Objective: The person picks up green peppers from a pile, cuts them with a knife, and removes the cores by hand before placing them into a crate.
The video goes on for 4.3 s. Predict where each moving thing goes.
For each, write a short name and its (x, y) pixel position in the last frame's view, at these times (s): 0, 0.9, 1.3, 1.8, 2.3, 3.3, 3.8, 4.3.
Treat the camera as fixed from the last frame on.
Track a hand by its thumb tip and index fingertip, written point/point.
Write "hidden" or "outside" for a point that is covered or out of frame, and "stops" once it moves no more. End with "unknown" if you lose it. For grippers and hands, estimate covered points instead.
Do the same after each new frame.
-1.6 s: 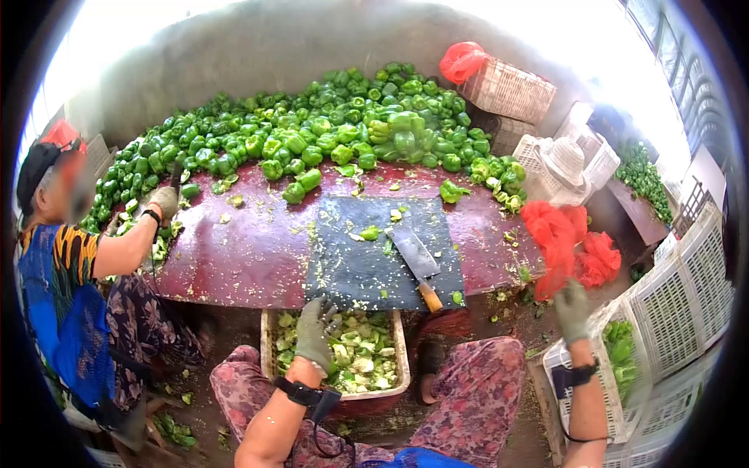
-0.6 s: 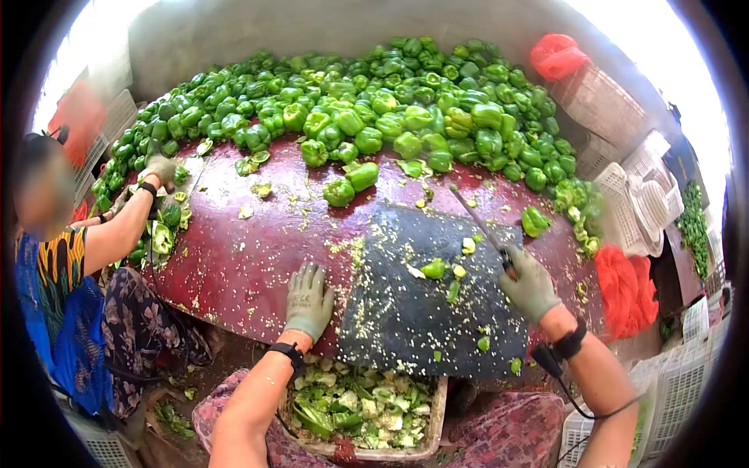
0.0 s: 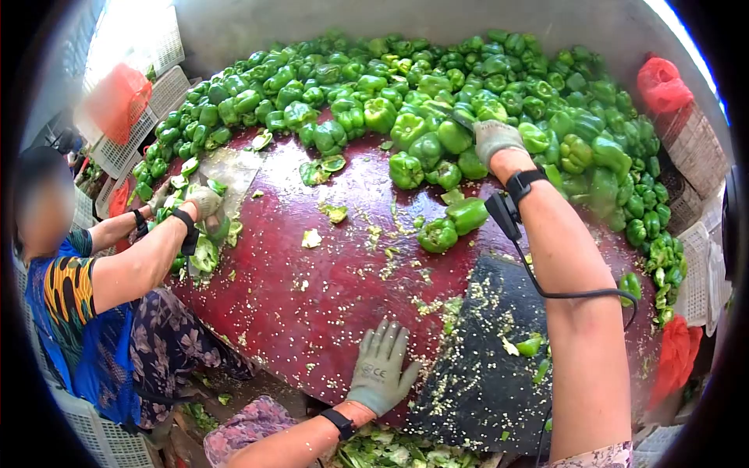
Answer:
cleaver with wooden handle: (456, 115) (534, 124) (531, 196) (637, 175) (583, 269) (583, 279) (648, 207) (591, 288)
round green bell pepper: hidden (470, 414) (416, 447) stops
blocky green bell pepper: hidden (550, 331) (540, 332) (546, 405) (536, 407) stops
lobed green bell pepper: hidden hidden hidden (513, 402) (463, 393) stops
large green bell pepper: hidden hidden (497, 209) (496, 322) (478, 341) stops
light green bell pepper: hidden hidden hidden (531, 331) (526, 331) (506, 375) stops
small green bell pepper: hidden hidden (444, 209) (321, 269) (334, 287) stops
large dark green bell pepper: hidden hidden hidden hidden (565, 287) (560, 370) stops
long green bell pepper: hidden hidden hidden hidden hidden (549, 275) (539, 304) (539, 304)
right hand: (481, 136)/(479, 133) (541, 138)/(540, 126) (566, 216)/(558, 210) (641, 197)/(643, 178) (617, 307)/(609, 286) (612, 312)/(603, 292) (644, 231)/(647, 229) (613, 325)/(609, 303)

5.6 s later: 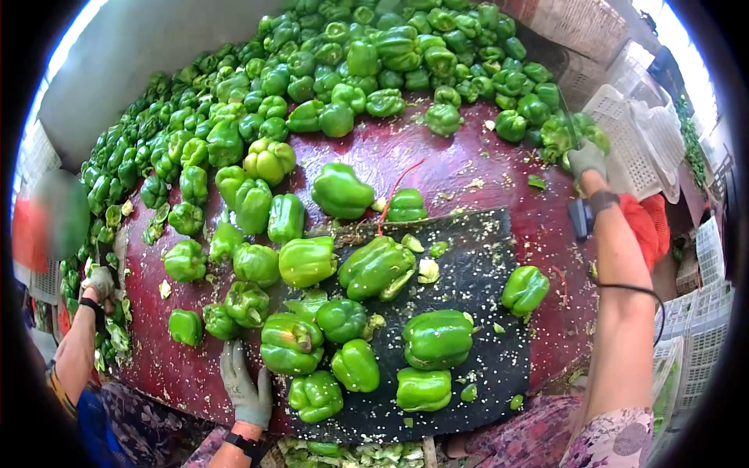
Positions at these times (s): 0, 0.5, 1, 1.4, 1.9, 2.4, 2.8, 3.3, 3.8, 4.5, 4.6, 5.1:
cleaver with wooden handle: (570, 123) (464, 160) (418, 184) (403, 227) (428, 174) (449, 188) stops
thin red string: (393, 190) (393, 190) hidden hidden hidden hidden hidden (402, 217) (424, 239) stops
left hand: (262, 372)/(237, 345) (264, 372)/(238, 346) (263, 372)/(234, 346) (262, 372)/(233, 347) (263, 371)/(234, 346) (261, 371)/(234, 347) (264, 370)/(235, 346) (265, 371)/(237, 347) (261, 370)/(237, 349) (271, 436)/(262, 424) (304, 458)/(292, 449) (343, 456)/(315, 443)
right hand: (570, 149)/(575, 142) (517, 212)/(507, 183) (442, 226)/(437, 206) (473, 295)/(449, 261) (405, 214)/(417, 187) (363, 198)/(384, 169) (352, 234)/(359, 217) (446, 255)/(443, 247) (446, 290)/(445, 277) outside outside (462, 346)/(468, 326)

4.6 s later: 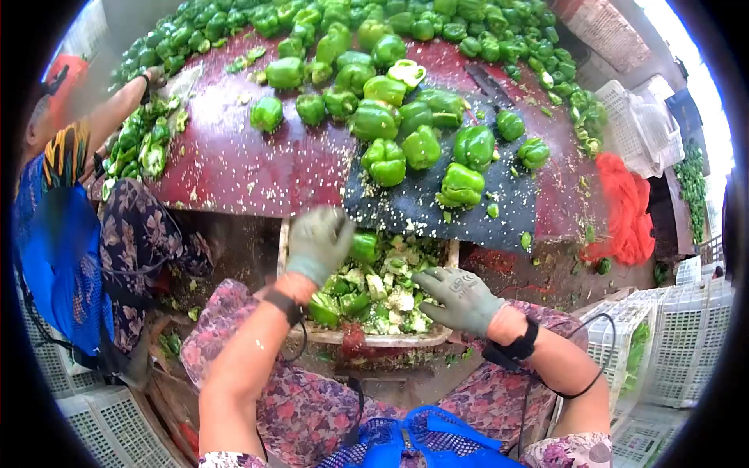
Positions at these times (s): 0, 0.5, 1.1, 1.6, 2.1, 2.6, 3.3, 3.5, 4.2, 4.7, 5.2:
cleaver with wooden handle: (488, 84) (488, 84) (488, 84) (488, 84) (488, 84) (486, 83) (504, 88) (499, 94) (506, 111) (533, 147) (514, 214)
round green bell pepper: (364, 246) (367, 246) (417, 254) (353, 170) (349, 151) (343, 180) stops
small green bell pepper: (310, 108) (310, 108) (310, 108) (310, 108) (310, 108) (310, 108) (339, 143) stops
wrinkled green bell pepper: (339, 102) (339, 102) (339, 102) (339, 102) (339, 102) (339, 102) (356, 96) (358, 93) (358, 93) hidden hidden
small green bell pepper: (266, 113) (266, 113) (266, 113) (266, 113) (266, 113) (284, 104) (333, 115) stops
thin red string: (467, 112) (467, 112) (485, 127) (503, 144) hidden hidden hidden hidden hidden hidden hidden
left hand: (352, 228)/(340, 222) (375, 260)/(353, 238) (425, 277)/(412, 221) (365, 169)/(342, 161) (363, 157)/(317, 132) (289, 102)/(276, 92) (314, 89)/(289, 70) (285, 71)/(268, 65) (355, 85)/(345, 79) (326, 263)/(337, 251) (348, 253)/(358, 246)
right hand: (426, 305)/(419, 278) (501, 135)/(503, 128) (466, 106)/(463, 101) (498, 153)/(496, 146) (512, 111)/(515, 101) (498, 111)/(503, 105) (516, 118)/(517, 115) (510, 127)/(518, 123) (518, 147)/(523, 139) (548, 208)/(554, 189) (531, 273)/(533, 255)

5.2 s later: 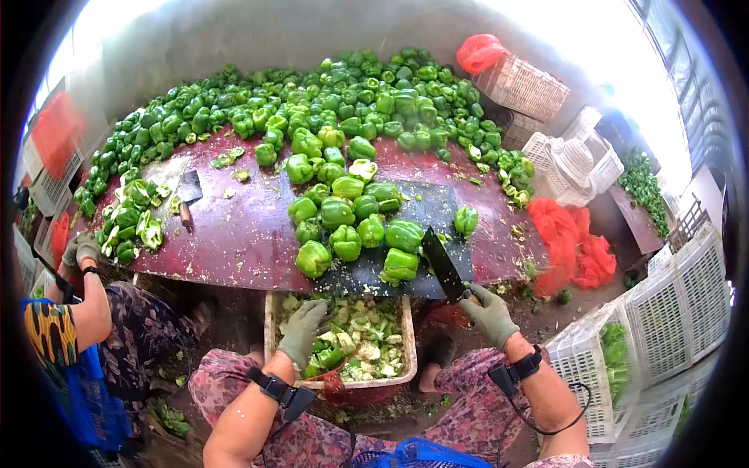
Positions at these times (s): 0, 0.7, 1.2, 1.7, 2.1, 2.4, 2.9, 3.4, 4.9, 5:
cleaver with wooden handle: (444, 264) (436, 194) (423, 221) (420, 193) (391, 214) (349, 257) (299, 245) (364, 227) (333, 222) (340, 213)
large green bell pepper: (337, 212) (337, 212) (337, 212) (337, 212) (337, 212) (337, 212) (337, 212) (337, 212) (328, 227) (324, 227)
left hand: (322, 304)/(328, 302) (367, 300)/(369, 300) (357, 295)/(363, 296) (341, 304)/(349, 305) (327, 304)/(338, 304) (312, 300)/(324, 296) (254, 291)/(262, 284) (263, 294)/(272, 288) (284, 297)/(294, 291) (286, 297)/(297, 291)
right hand: (464, 303)/(466, 292) (458, 257)/(461, 233) (456, 278)/(456, 252) (443, 248)/(445, 228) (414, 250)/(419, 233) (370, 286)/(377, 264) (338, 292)/(332, 263) (388, 257)/(390, 244) (362, 247)/(363, 236) (371, 238)/(371, 223)

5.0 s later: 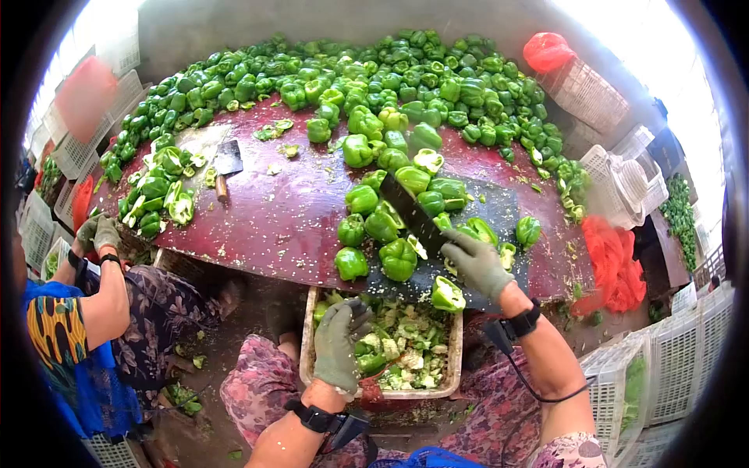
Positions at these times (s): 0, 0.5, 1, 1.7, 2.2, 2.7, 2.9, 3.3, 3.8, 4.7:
cleaver with wooden handle: (412, 214) (462, 215) (445, 198) (476, 175) (573, 198) (558, 210) (554, 227) (503, 202) (449, 144) (447, 179)
long green bell pepper: (447, 193) (447, 193) (449, 191) (448, 192) (448, 192) (448, 192) (448, 192) (448, 192) (448, 192) (449, 209)
small green bell pepper: (528, 230) (528, 230) (528, 230) (528, 230) (528, 230) (544, 244) (543, 250) (493, 240) hidden hidden
left hand: (343, 308)/(355, 300) (359, 309)/(369, 303) (378, 310)/(387, 307) (392, 294)/(399, 293) (412, 280)/(418, 280) (415, 279)/(419, 280) (415, 280)/(420, 279) (417, 286)/(423, 284) (408, 280)/(414, 281) (408, 282)/(414, 284)
right hand: (446, 248)/(445, 229) (493, 245)/(494, 233) (476, 218)/(472, 202) (500, 207)/(500, 197) (571, 229)/(572, 225) (561, 240)/(566, 235) (556, 251)/(559, 246) (517, 238)/(519, 228) (481, 179)/(482, 166) (469, 189)/(464, 176)

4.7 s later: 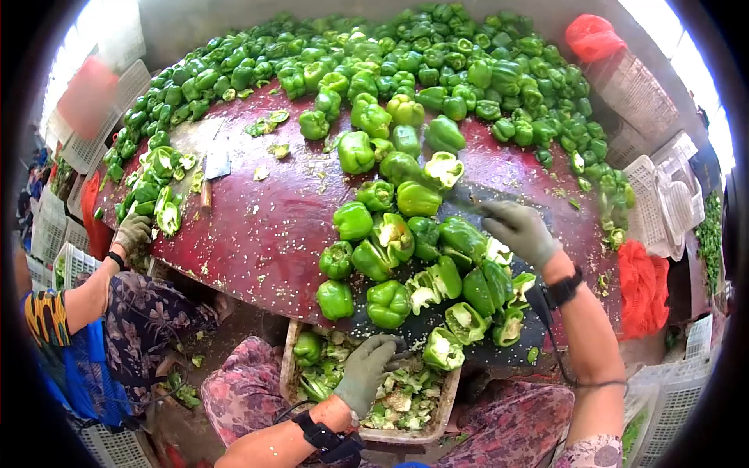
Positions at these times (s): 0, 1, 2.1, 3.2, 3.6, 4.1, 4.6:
cleaver with wooden handle: (462, 205) (554, 254) stops
pale green bell pepper: (418, 199) (423, 215) hidden hidden hidden hidden hidden
green pepper half: (444, 349) (444, 349) (363, 405) (373, 388) (422, 397) (411, 405) (421, 415)
left hand: (391, 343)/(401, 340) (398, 379)/(409, 372) (321, 380)/(376, 389) (361, 394)/(363, 373) (403, 438)/(406, 411) (406, 444)/(397, 413) (394, 433)/(408, 409)
right hand: (488, 225)/(484, 205) (505, 342)/(507, 328) (372, 454)/(374, 445) (365, 424)/(386, 414) (420, 419)/(421, 404) (417, 427)/(409, 408) (419, 429)/(411, 415)

